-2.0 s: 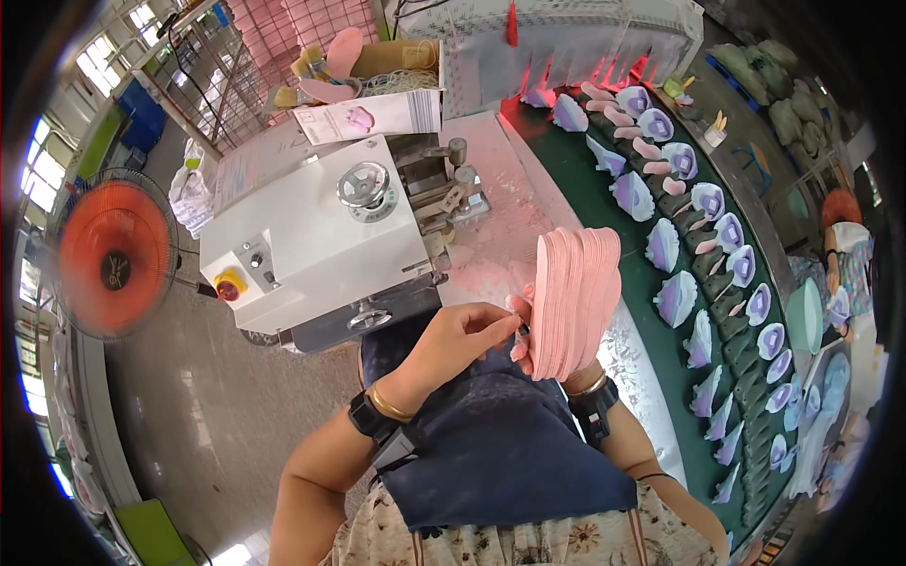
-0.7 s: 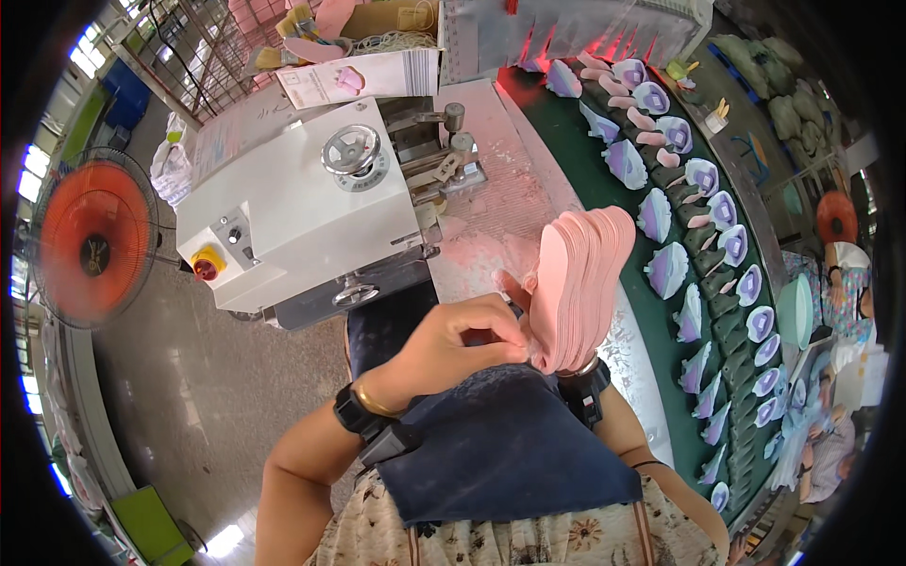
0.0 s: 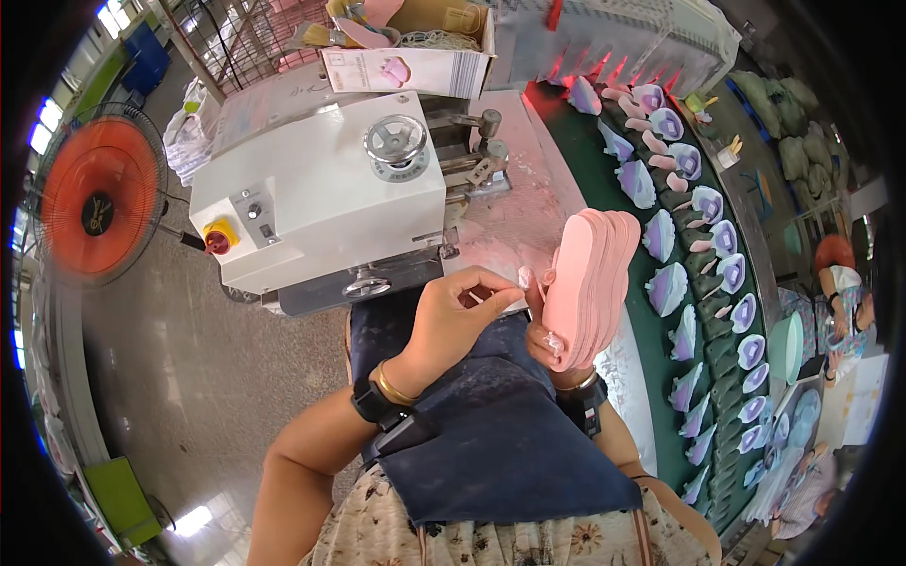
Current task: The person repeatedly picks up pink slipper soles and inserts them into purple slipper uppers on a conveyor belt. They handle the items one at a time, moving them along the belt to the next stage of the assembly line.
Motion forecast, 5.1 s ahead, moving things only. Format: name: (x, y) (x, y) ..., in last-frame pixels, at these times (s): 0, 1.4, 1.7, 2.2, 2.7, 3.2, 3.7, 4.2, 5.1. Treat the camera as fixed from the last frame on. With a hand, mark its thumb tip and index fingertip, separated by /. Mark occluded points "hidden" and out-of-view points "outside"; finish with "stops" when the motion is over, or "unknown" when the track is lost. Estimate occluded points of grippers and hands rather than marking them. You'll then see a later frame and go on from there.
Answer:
stack of pink soles: (589, 287) (587, 305) (593, 322) (561, 336) (598, 361) (581, 364) (610, 375) (591, 376) (627, 389)
left hand: (512, 295)/(509, 294) (420, 256)/(426, 252) (509, 320)/(505, 311) (516, 324)/(509, 321) (486, 303)/(483, 304) (528, 338)/(521, 337) (525, 350)/(523, 345) (542, 364)/(539, 356) (514, 389)/(521, 385)
right hand: (602, 287)/(544, 275) (604, 301)/(543, 289) (612, 307)/(531, 302) (589, 324)/(518, 318) (614, 352)/(550, 340) (604, 354)/(536, 356) (591, 379)/(563, 401) (606, 371)/(548, 379) (642, 361)/(579, 356)

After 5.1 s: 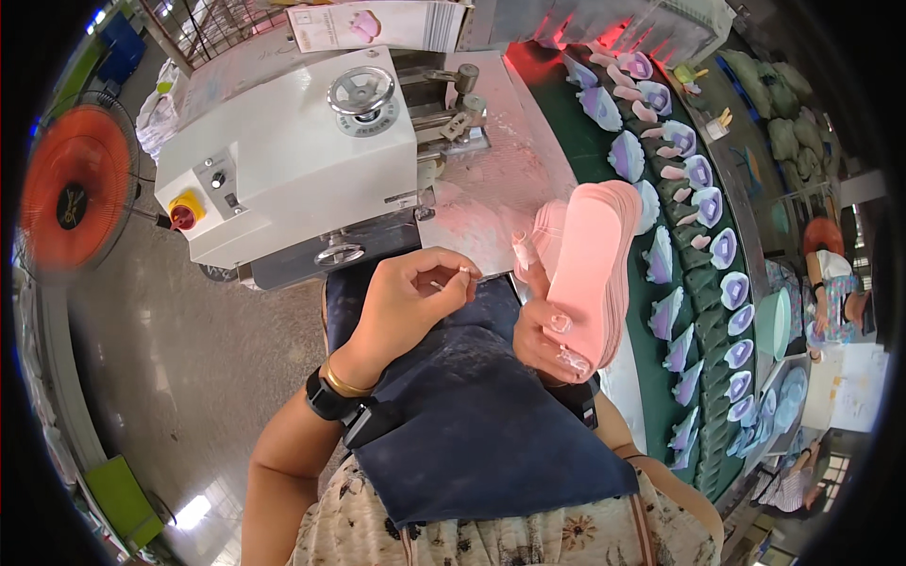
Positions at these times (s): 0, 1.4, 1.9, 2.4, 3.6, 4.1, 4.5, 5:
stack of pink soles: (592, 277) (545, 267) (523, 265) (529, 282) (513, 288) (524, 291) (463, 282) (419, 303)
left hand: (466, 279)/(473, 278) (400, 317)/(408, 325) (197, 312)/(211, 325) (208, 252)/(215, 248) (197, 248)/(199, 238) (208, 232)/(209, 229) (277, 314)/(279, 300) (425, 301)/(440, 262)
right hand: (607, 252)/(529, 234) (581, 269)/(495, 268) (576, 246)/(488, 229) (561, 267)/(490, 257) (537, 283)/(479, 282) (533, 301)/(485, 307) (503, 279)/(449, 277) (452, 307)/(423, 319)

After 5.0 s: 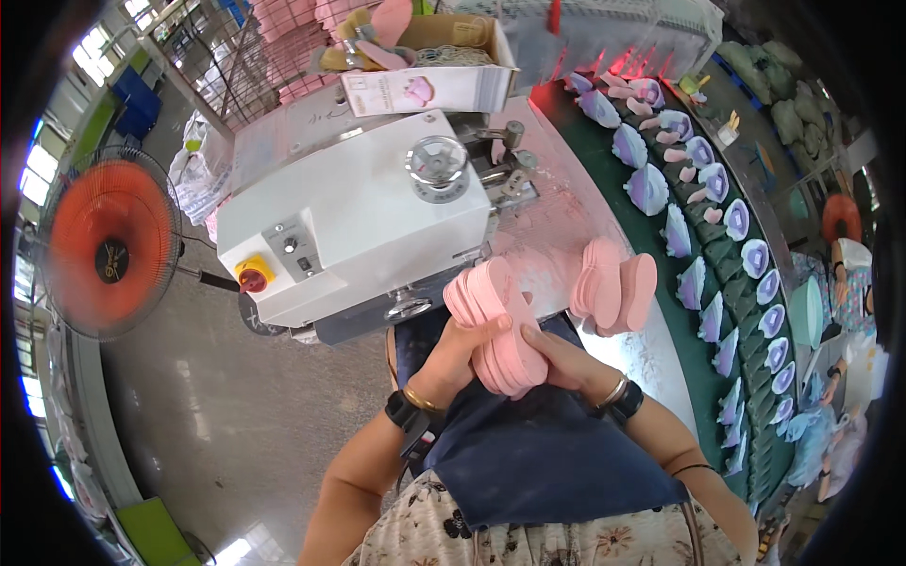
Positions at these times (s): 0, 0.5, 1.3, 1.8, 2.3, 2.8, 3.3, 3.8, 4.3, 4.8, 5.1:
stack of pink soles: (495, 325) (502, 323) (474, 392) (445, 381) (457, 350) (495, 342) (509, 341) (496, 402) (486, 394) (472, 372) (497, 371)
pink slipper sole: hidden (542, 315) (535, 203) (537, 156) (724, 250) (739, 244) stops
pink slipper sole: hidden hidden hidden hidden hidden hidden (565, 330) (563, 212) (579, 169) (728, 238) (723, 228)
left hand: (505, 319)/(507, 286) (519, 310)/(512, 290) (486, 385)/(486, 373) (444, 369)/(451, 361) (454, 337)/(460, 336) (491, 333)/(493, 326) (525, 328)/(520, 311) (509, 396)/(508, 380) (494, 396)/(492, 381) (470, 355)/(468, 354) (505, 359)/(497, 345)
right hand: (526, 323)/(496, 341) (540, 344)/(547, 299) (540, 207)/(547, 192) (522, 178)/(525, 179) (708, 252)/(716, 253) (618, 278)/(617, 253) (562, 333)/(559, 319) (566, 222)/(569, 214) (550, 176)/(549, 183) (711, 238)/(715, 240) (648, 237)/(640, 229)

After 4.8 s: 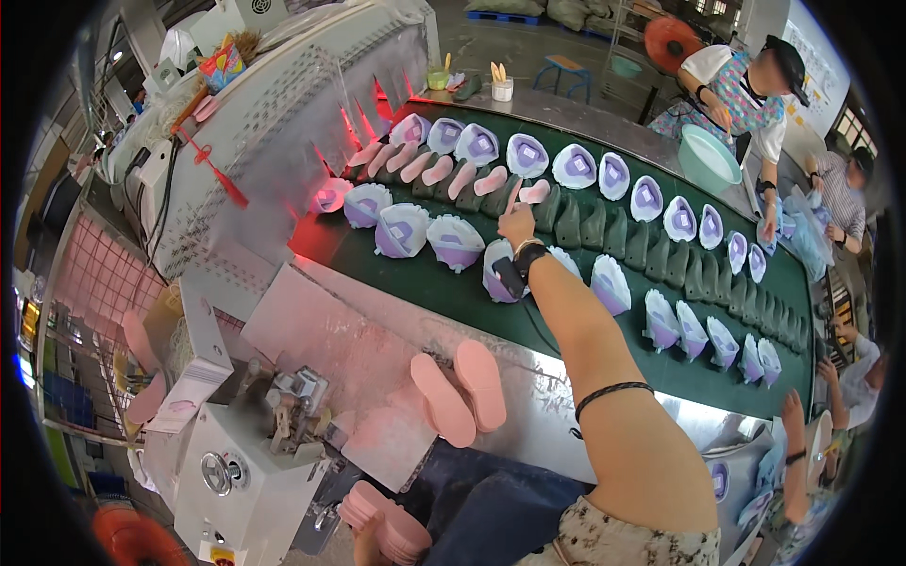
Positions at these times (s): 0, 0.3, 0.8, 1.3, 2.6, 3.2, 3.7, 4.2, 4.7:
stack of pink soles: (385, 521) (385, 519) (380, 519) (374, 526) (399, 543) (402, 525) (408, 550) (419, 562) (418, 552)
pink slipper sole: hidden hidden (385, 519) (384, 489) (533, 228) (544, 205) stops
pink slipper sole: hidden hidden hidden hidden hidden hidden (373, 439) (343, 397) (460, 251)
left hand: (368, 515)/(375, 509) (378, 511)/(375, 499) (378, 506)/(367, 491) (368, 517)/(367, 503) (385, 550)/(398, 535) (395, 522)/(395, 507) (405, 543)/(402, 523) (420, 562)/(417, 539) (418, 553)/(412, 533)
right hand: (503, 212)/(510, 207) (400, 327)/(394, 322) (405, 520)/(394, 499) (408, 474)/(408, 464) (512, 244)/(516, 241) (427, 467)/(423, 458) (381, 419)/(379, 409) (351, 359)/(355, 342) (463, 259)/(468, 255)

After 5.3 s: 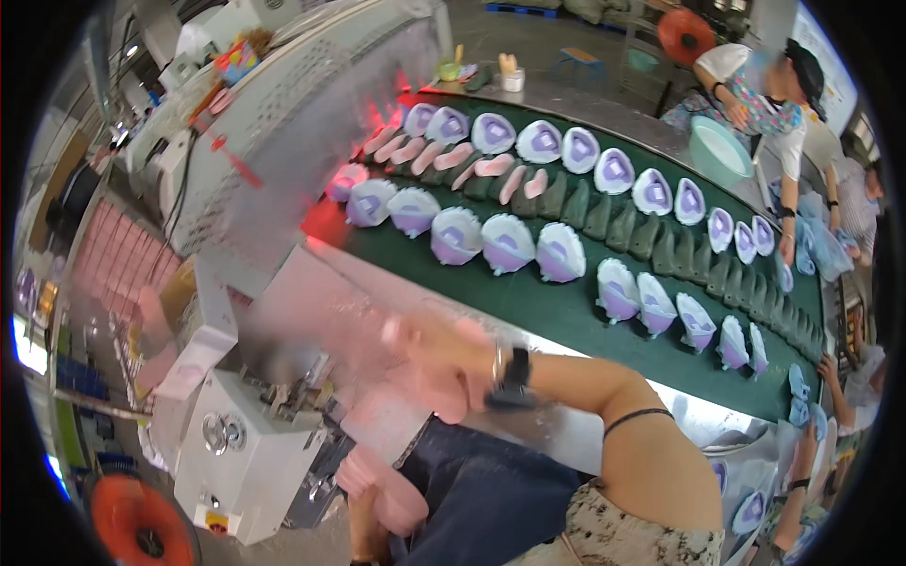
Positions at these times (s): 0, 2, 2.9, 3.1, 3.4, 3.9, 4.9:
stack of pink soles: (382, 488) (396, 497) (388, 511) (402, 525) (403, 526) (399, 518) (398, 497)
pink slipper sole: hidden (581, 207) (560, 193) stops
pink slipper sole: hidden hidden (369, 434) (337, 380) (319, 353) (384, 267) (586, 196)
left hand: (376, 485)/(369, 468) (379, 496)/(393, 489) (388, 505)/(389, 488) (398, 520)/(402, 502) (401, 525)/(406, 507) (396, 519)/(400, 503) (400, 487)/(393, 468)
right hand: (408, 349)/(409, 346) (572, 224)/(579, 214) (378, 406)/(372, 379) (347, 349)/(348, 321) (356, 334)/(354, 310) (395, 270)/(400, 270) (413, 474)/(414, 463)

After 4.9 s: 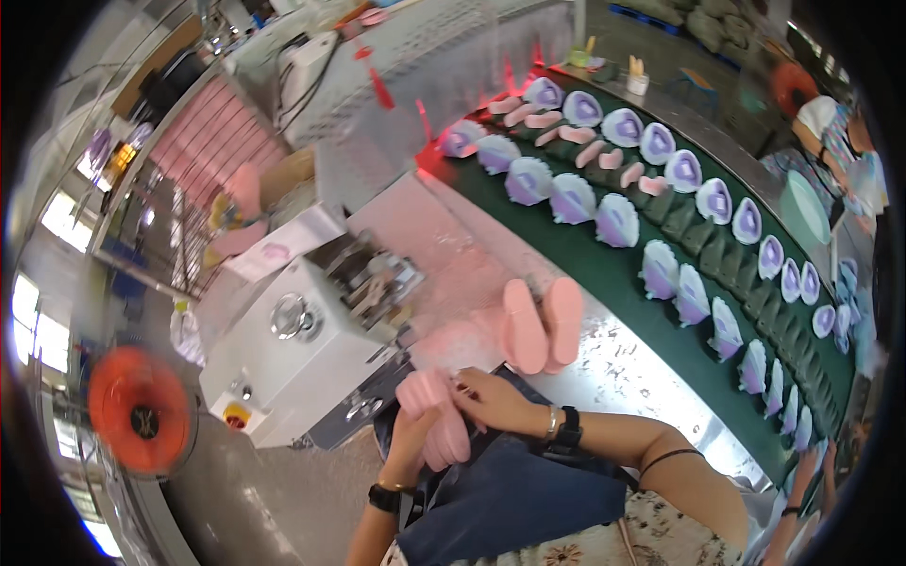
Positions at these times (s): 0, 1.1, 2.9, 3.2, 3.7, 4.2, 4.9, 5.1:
stack of pink soles: (433, 417) (418, 450) (430, 459) (421, 459) (432, 448) (440, 442) (429, 457) (442, 466)
pink slipper sole: hidden (419, 231) (658, 198) stops
pink slipper sole: hidden hidden (432, 293) (419, 262) (653, 218) (683, 207) stops
pink slipper sole: hidden hidden hidden hidden hidden hidden (460, 319) (438, 293)
left hand: (439, 407)/(435, 389) (413, 444)/(419, 428) (425, 452)/(436, 436) (414, 451)/(423, 438) (425, 437)/(432, 427) (434, 434)/(439, 421) (430, 450)/(436, 430) (443, 463)/(452, 442)
right hand: (455, 395)/(457, 387) (423, 236)/(429, 243) (445, 275)/(448, 260) (423, 263)/(435, 262) (635, 230)/(642, 228) (546, 264)/(544, 260) (451, 309)/(458, 286) (442, 285)/(452, 260)

